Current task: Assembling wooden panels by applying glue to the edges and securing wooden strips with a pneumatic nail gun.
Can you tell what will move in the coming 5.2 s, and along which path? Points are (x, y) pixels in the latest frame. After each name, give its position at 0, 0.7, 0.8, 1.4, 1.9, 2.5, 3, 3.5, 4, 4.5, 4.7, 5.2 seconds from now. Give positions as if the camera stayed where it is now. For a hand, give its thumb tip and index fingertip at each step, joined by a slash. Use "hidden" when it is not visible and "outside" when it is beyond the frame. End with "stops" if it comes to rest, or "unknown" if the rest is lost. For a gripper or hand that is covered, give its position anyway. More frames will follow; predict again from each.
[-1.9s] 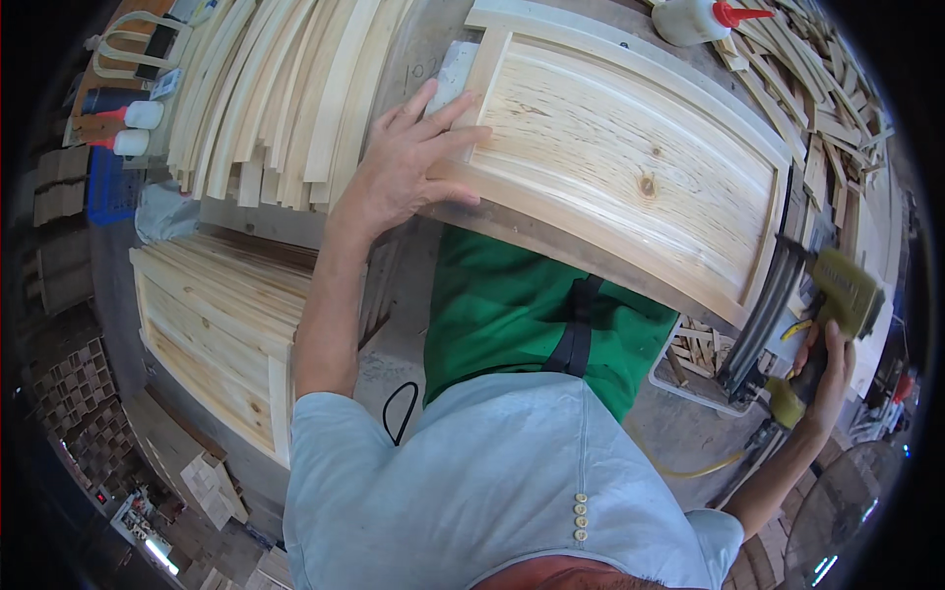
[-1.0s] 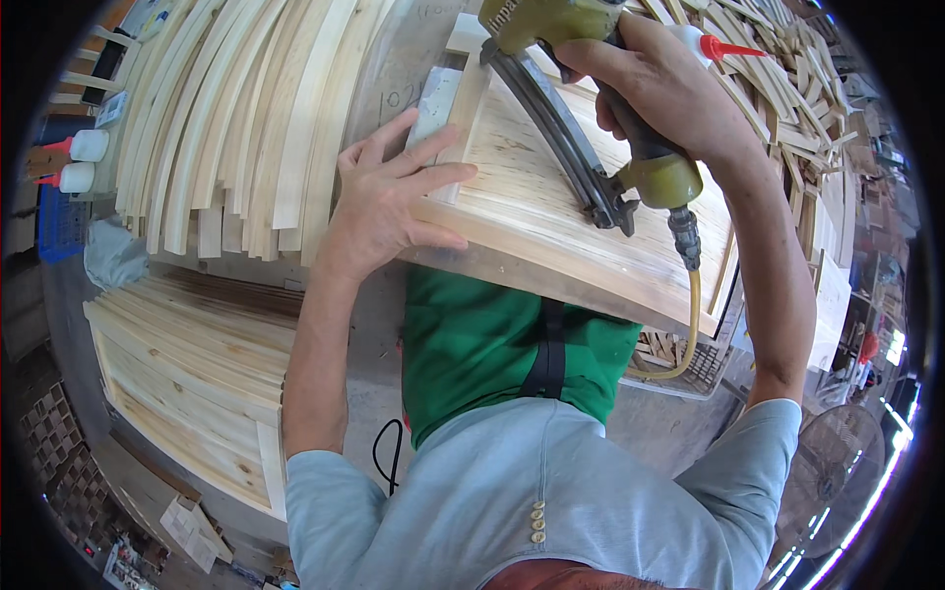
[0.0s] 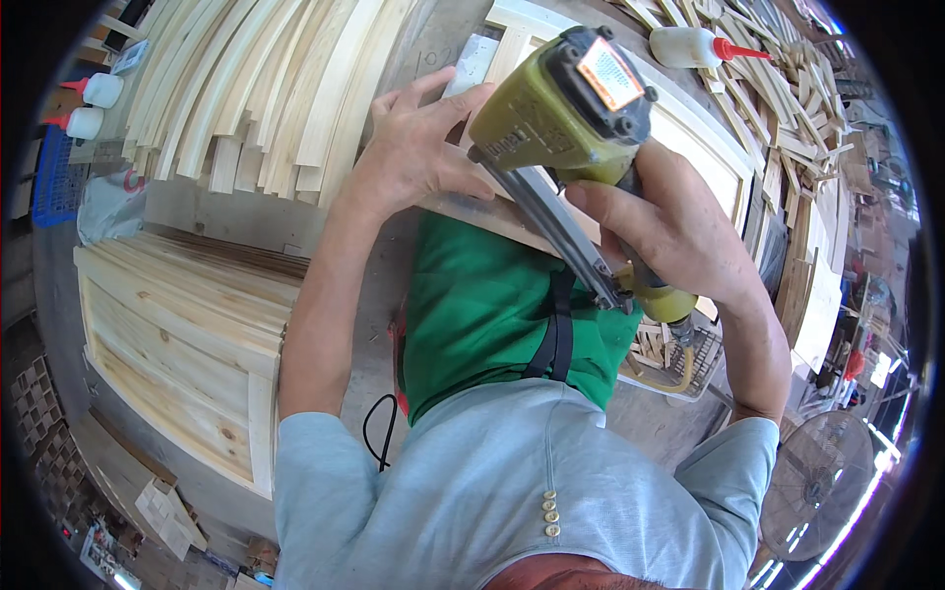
green pneumatic nail gun: (583, 165) (675, 250) (699, 269) (719, 306) (782, 298) (764, 275) stops
framed wooden panel: (613, 147) (613, 147) (613, 147) (613, 147) (613, 147) (613, 147) (636, 174) (533, 117) (169, 391) (180, 345) (189, 379) hidden
left hand: (484, 191)/(496, 89) (480, 190)/(490, 89) (478, 190)/(489, 88) (461, 193)/(474, 87) (457, 194)/(456, 79) (443, 179)/(437, 90) (614, 269)/(619, 245) (507, 327)/(508, 277) (149, 411)/(143, 400) (158, 402)/(147, 394) (84, 298)/(76, 288) (709, 250)/(722, 224)
right hand: (584, 191)/(591, 173) (674, 277)/(680, 272) (692, 299)/(696, 292) (717, 325)/(716, 327) (790, 281)/(796, 281) (725, 257)/(744, 249) (730, 268)/(751, 255) (759, 229)/(765, 195) (258, 364)/(231, 323) (264, 348)/(252, 327) (232, 365)/(225, 332) (780, 342)/(778, 328)

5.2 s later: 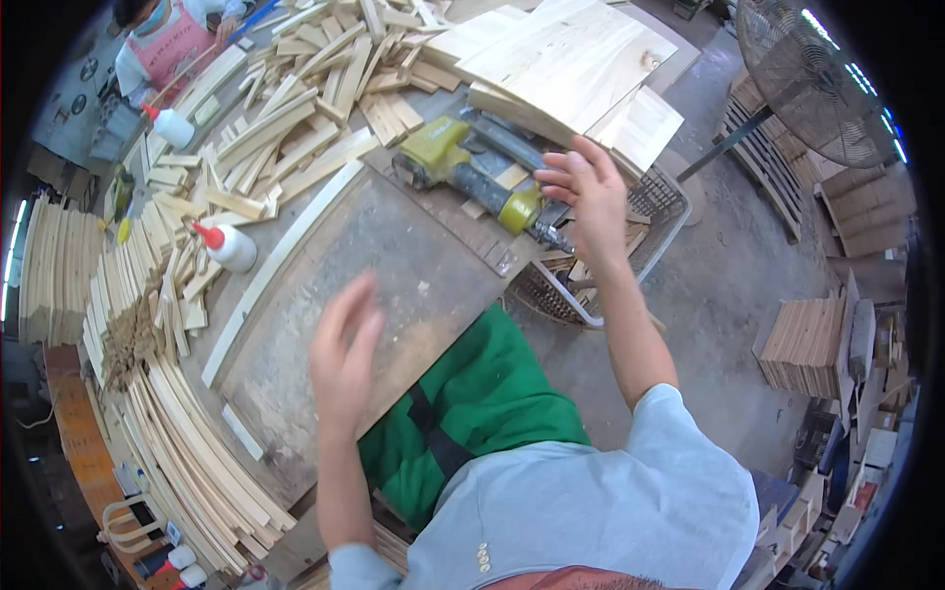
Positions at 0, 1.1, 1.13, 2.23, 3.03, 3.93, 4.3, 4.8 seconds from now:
flat wooden panel with dark edge knot: (569, 62) (378, 288) (371, 300) (355, 323) stops
white glue bottle with red nozzle: (229, 246) (229, 246) (229, 246) (229, 246) (224, 243) (282, 333) (219, 303) (198, 325)
left hand: (370, 317)/(359, 280) (227, 397)/(219, 380) (224, 411)/(216, 396) (305, 466)/(279, 450) (256, 246)/(206, 241) (314, 351)/(297, 329) (312, 453)/(286, 440) (318, 454)/(291, 439)
right hand: (564, 157)/(557, 144) (473, 293)/(457, 298) (458, 315)/(444, 319) (437, 330)/(430, 351) (428, 365)/(416, 364) (311, 311)/(302, 291) (222, 297)/(223, 265) (198, 329)/(202, 287)

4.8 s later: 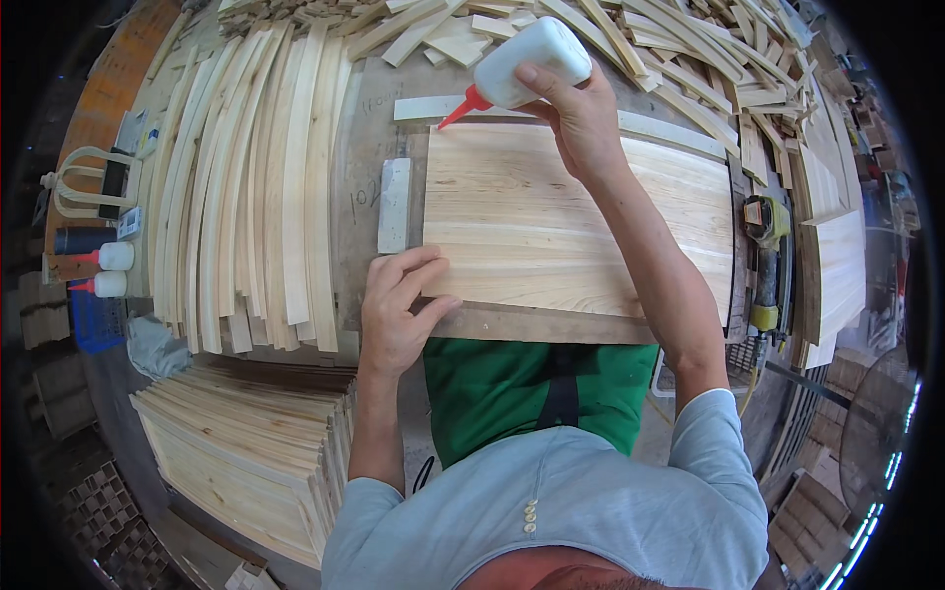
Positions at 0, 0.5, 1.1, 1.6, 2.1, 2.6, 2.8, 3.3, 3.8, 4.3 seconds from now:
white glue bottle with red nozzle: (524, 68) (520, 68) (597, 80) (739, 145) (787, 175) (796, 252) (794, 302) (752, 255) (529, 80) (530, 196)
left hand: (450, 303)/(442, 263) (448, 301)/(440, 263) (446, 299)/(437, 262) (433, 297)/(427, 260) (426, 294)/(419, 258) (426, 290)/(422, 255) (425, 287)/(421, 251) (441, 292)/(436, 255) (435, 296)/(422, 240) (426, 292)/(407, 229)
right hand: (519, 70)/(538, 45) (515, 66)/(533, 43) (597, 75)/(607, 61) (740, 141)/(748, 126) (780, 166)/(797, 166) (790, 240)/(808, 244) (795, 295)/(805, 294) (767, 255)/(759, 226) (523, 77)/(535, 57) (529, 195)/(544, 158)

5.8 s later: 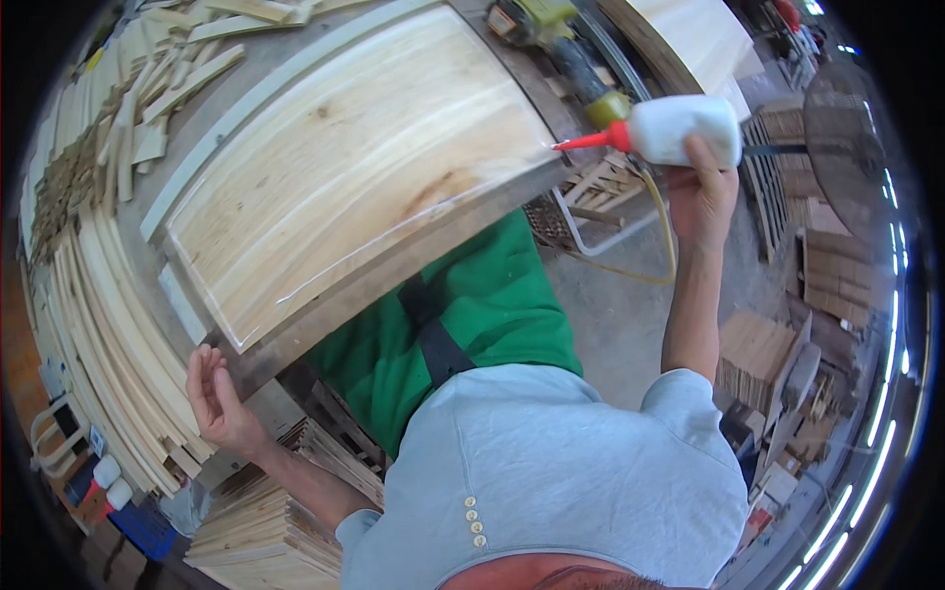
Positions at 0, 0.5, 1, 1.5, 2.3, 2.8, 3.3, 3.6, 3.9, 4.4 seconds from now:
white glue bottle with red nozzle: (672, 133) (296, 44) (261, 54) (231, 79) stops
long curved wooden strip: hidden hidden hidden (101, 350) (300, 158) (319, 134) (215, 195) (298, 148) (316, 138) (302, 89)
left hand: (220, 366)/(201, 345) (314, 318)/(306, 291) (141, 327)/(128, 318) (95, 341)/(85, 339) (281, 192)/(279, 144) (304, 184)/(287, 134) (114, 176)/(130, 159) (293, 208)/(280, 194) (320, 161)/(327, 124) (332, 80)/(335, 65)
right hand: (691, 137)/(690, 107) (308, 19)/(304, 34) (265, 34)/(281, 41) (275, 71)/(281, 68) (467, 30)/(450, 41) (521, 43)/(496, 27) (415, 163)/(383, 195) (496, 103)/(474, 103) (502, 64)/(479, 71) (557, 53)/(577, 28)

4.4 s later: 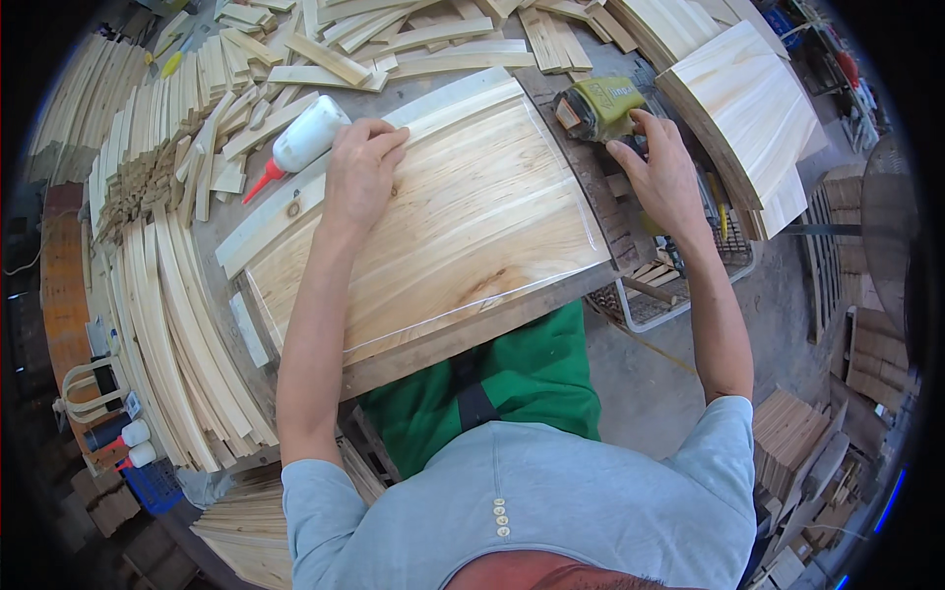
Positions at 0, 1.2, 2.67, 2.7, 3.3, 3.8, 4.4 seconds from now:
green pneumatic nail gun: (632, 136) (595, 89) (251, 248) (251, 246) (364, 170) (480, 118) (472, 129)
left hand: (398, 149)/(402, 134) (407, 147)/(411, 126) (245, 260)/(243, 252) (245, 261)/(243, 252) (243, 261)/(241, 253) (239, 266)/(237, 257) (237, 180)/(233, 167)
right hand: (614, 142)/(637, 112) (568, 69)/(585, 81) (230, 249)/(255, 230) (232, 249)/(257, 231) (341, 161)/(374, 151) (458, 112)/(481, 106) (455, 119)/(480, 114)

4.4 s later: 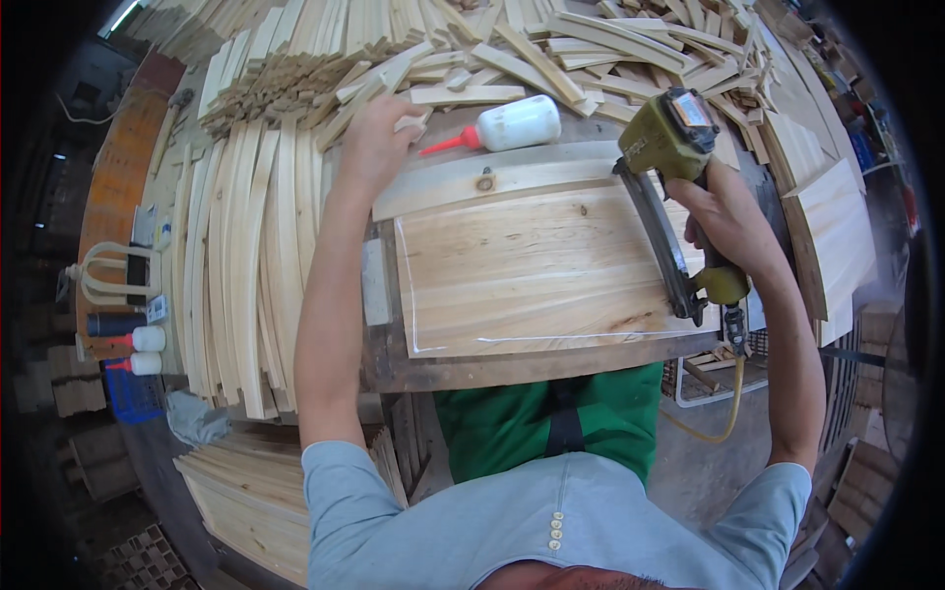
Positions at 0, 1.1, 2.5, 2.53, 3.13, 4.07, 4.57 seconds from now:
green pneumatic nail gun: (684, 195) (680, 194) (769, 264) (769, 265) (768, 262) (767, 265) (773, 251)
short wooden strip with knot: (387, 100) (395, 277) (380, 263) stops
short plain wooden strip: hidden hidden (544, 89) (545, 89) (660, 162) (694, 243) (699, 244)
left hand: (413, 130)/(412, 115) (383, 288)/(405, 276) (547, 71)/(512, 50) (545, 70)/(509, 49) (649, 224)/(640, 183) (698, 292)/(689, 235) (695, 315)/(696, 229)
right hand: (674, 181)/(682, 184) (672, 177)/(678, 185) (769, 253)/(765, 246) (768, 252)/(765, 246) (769, 249)/(764, 249) (766, 245)/(760, 254) (768, 235)/(763, 241)

